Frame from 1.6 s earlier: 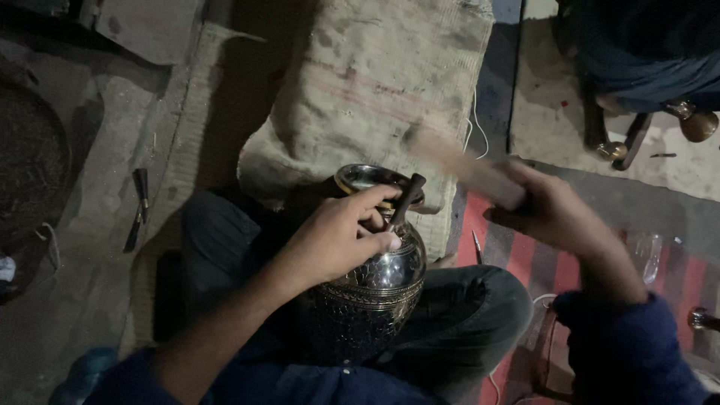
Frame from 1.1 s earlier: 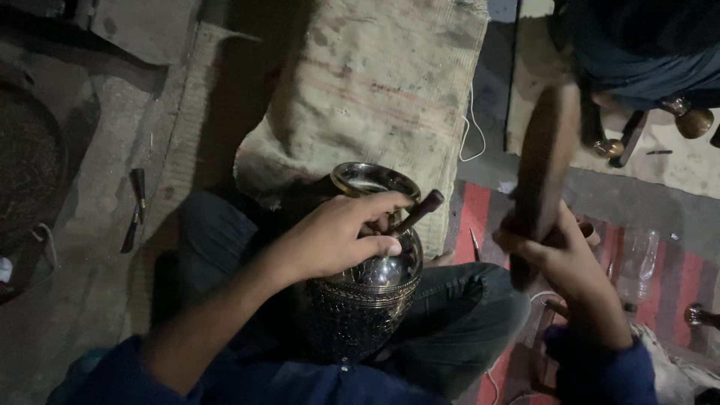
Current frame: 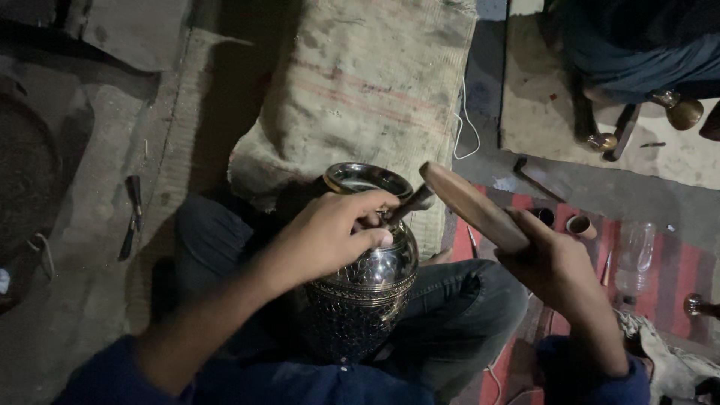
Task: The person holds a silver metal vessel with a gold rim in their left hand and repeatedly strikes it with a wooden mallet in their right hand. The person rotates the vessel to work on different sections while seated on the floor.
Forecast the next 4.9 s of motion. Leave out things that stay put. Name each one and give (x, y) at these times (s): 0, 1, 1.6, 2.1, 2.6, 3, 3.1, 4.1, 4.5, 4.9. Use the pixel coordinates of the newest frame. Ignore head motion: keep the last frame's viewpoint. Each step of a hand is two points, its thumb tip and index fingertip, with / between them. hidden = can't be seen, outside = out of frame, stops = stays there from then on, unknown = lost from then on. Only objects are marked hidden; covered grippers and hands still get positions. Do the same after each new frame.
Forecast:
flat wooden mallet: (481, 214) (516, 273) (523, 241) (479, 225) (505, 253) (494, 271) (526, 269) (483, 180) (526, 211) (493, 278)
dark metal chisel: (408, 206) (441, 239) (429, 216) (420, 211) (431, 222) (438, 241) (435, 236) (395, 206) (414, 215) (439, 256)
left hand: (388, 240)/(398, 203) (408, 259)/(432, 238) (404, 242)/(417, 217) (402, 239)/(408, 214) (403, 251)/(416, 224) (399, 264)/(422, 237) (401, 260)/(421, 231) (395, 243)/(389, 214) (399, 253)/(401, 224) (403, 278)/(426, 256)
right hand: (500, 258)/(514, 219) (478, 305)/(506, 275) (495, 283)/(517, 236) (495, 272)/(499, 224) (495, 302)/(503, 257) (477, 309)/(498, 273) (487, 300)/(513, 265) (505, 230)/(511, 177) (513, 263)/(524, 219) (480, 313)/(495, 279)

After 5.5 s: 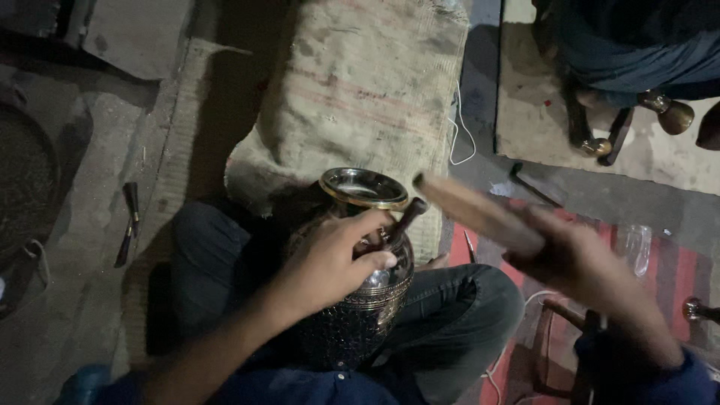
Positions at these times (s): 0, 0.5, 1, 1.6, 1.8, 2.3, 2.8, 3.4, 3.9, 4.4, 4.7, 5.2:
flat wooden mallet: (484, 217) (468, 180) (531, 209) (516, 335) (489, 327) (491, 249) (527, 189) (537, 165) (481, 205) (482, 228) (505, 278) (433, 256)
dark metal chisel: (403, 223) (388, 224) (415, 230) (438, 288) (439, 291) (408, 235) (393, 241) (375, 252) (381, 247) (399, 246) (424, 259) (239, 204)
left hand: (395, 258)/(397, 229) (389, 259)/(384, 224) (402, 262)/(408, 227) (395, 297)/(423, 282) (395, 299)/(425, 284) (396, 267)/(402, 236) (394, 270)/(391, 236) (382, 276)/(373, 245) (389, 274)/(379, 254) (395, 275)/(392, 242) (403, 284)/(416, 258) (272, 211)/(251, 192)
right hand: (506, 259)/(500, 204) (519, 236)/(518, 188) (511, 265)/(526, 214) (476, 354)/(497, 325) (464, 349)/(491, 323) (474, 290)/(487, 255) (502, 253)/(511, 202) (506, 243)/(513, 175) (538, 238)/(541, 191) (517, 258)/(515, 220) (509, 313)/(522, 269) (417, 265)/(414, 238)

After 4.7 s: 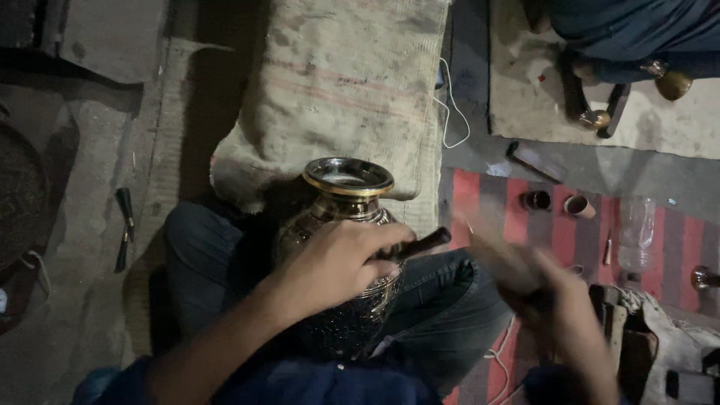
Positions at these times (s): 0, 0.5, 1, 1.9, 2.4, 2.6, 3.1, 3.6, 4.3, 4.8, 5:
engraved silver vase with gold rim: (340, 262) (347, 259) (361, 258) (352, 262) (350, 263) stops
flat wooden mallet: (506, 259) (432, 241) (457, 252) (466, 274) (486, 205) (474, 190) (504, 158) (477, 272) (467, 290) (517, 275) (512, 251)
dark metal chisel: (419, 245) (231, 202) (262, 175) (409, 213) (412, 221) (391, 217) (377, 217) (406, 195) (434, 244) (433, 239) (427, 224)
left hand: (399, 271)/(411, 244) (265, 207)/(242, 190) (289, 174)/(274, 159) (399, 254)/(411, 208) (392, 255)/(399, 228) (390, 251)/(383, 219) (388, 246)/(376, 208) (399, 237)/(398, 207) (398, 265)/(419, 251) (399, 263)/(424, 242) (398, 253)/(417, 226)
right hand: (512, 293)/(523, 249) (417, 252)/(413, 225) (429, 287)/(429, 260) (458, 327)/(485, 278) (534, 209)/(518, 197) (515, 242)/(516, 171) (520, 218)/(521, 160) (474, 326)/(498, 281) (456, 328)/(476, 279) (484, 311)/(508, 272) (490, 290)/(508, 244)

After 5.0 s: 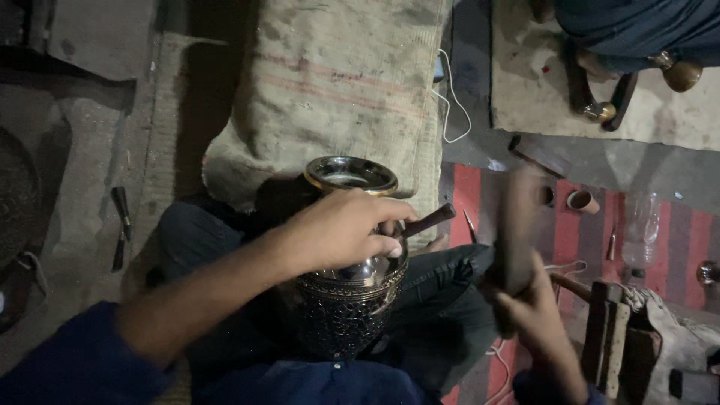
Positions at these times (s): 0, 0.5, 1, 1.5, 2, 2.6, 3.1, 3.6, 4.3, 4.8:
flat wooden mallet: (513, 247) (474, 196) (475, 174) (448, 160) (485, 157) (548, 212) (503, 287) (485, 309) (539, 315) (503, 301)
dark metal chisel: (425, 223) (392, 202) (374, 200) (363, 201) (391, 199) (419, 222) (434, 251) (429, 274) (432, 258) (433, 269)
left hand: (396, 252)/(415, 224) (388, 241)/(388, 212) (383, 235)/(371, 203) (380, 234)/(364, 199) (390, 239)/(386, 193) (397, 255)/(416, 214) (399, 276)/(439, 245) (394, 286)/(432, 273) (395, 278)/(428, 256) (393, 283)/(426, 263)
right hand: (490, 287)/(509, 240) (502, 243)/(499, 197) (503, 222)/(510, 182) (515, 196)/(499, 151) (495, 215)/(490, 172) (501, 265)/(517, 241) (479, 320)/(497, 304) (466, 339)/(490, 315) (472, 322)/(490, 318) (473, 315)/(493, 311)

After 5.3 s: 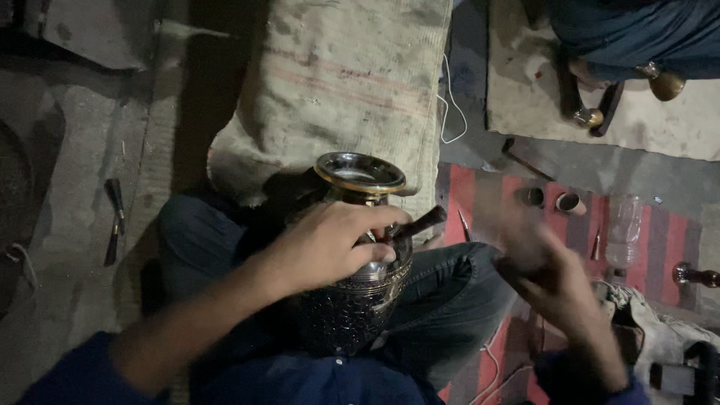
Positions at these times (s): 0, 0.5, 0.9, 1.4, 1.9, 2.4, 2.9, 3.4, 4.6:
flat wooden mallet: (515, 231) (516, 165) (464, 179) (487, 185) (520, 240) (525, 323) (458, 258) (475, 153) (443, 166)
dark metal chisel: (416, 226) (380, 218) (377, 207) (393, 213) (427, 243) (433, 283) (377, 215) (377, 213) (347, 228)
left hand: (395, 256)/(409, 221) (382, 248)/(373, 209) (383, 243)/(373, 210) (394, 248)/(390, 213) (402, 271)/(423, 238) (391, 292)/(427, 274) (388, 245)/(382, 206) (384, 246)/(378, 206) (375, 249)/(356, 236)
right hand: (505, 272)/(512, 242) (507, 217)/(508, 159) (516, 208)/(508, 167) (530, 226)/(526, 177) (504, 280)/(519, 254) (470, 315)/(488, 323) (469, 292)/(481, 267) (491, 208)/(491, 160) (527, 178)/(515, 158)

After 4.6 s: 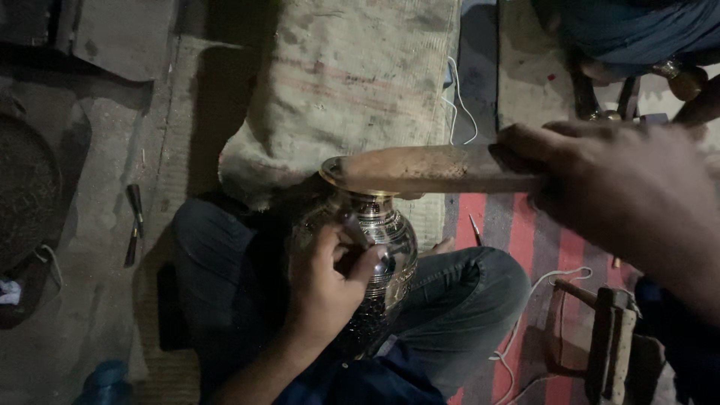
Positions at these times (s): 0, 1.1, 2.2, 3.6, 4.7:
flat wooden mallet: (450, 170) (494, 216) (562, 283) (540, 311) (511, 248)
dark metal chisel: (354, 232) (421, 230) (443, 260) (450, 254) (434, 224)
left hand: (382, 253)/(363, 240) (402, 261)/(419, 226) (412, 288)/(453, 248) (413, 273)/(448, 247) (405, 253)/(427, 224)
right hand: (536, 180)/(524, 160) (518, 251)/(529, 212) (511, 316)/(531, 299) (490, 333)/(525, 307) (508, 302)/(523, 256)

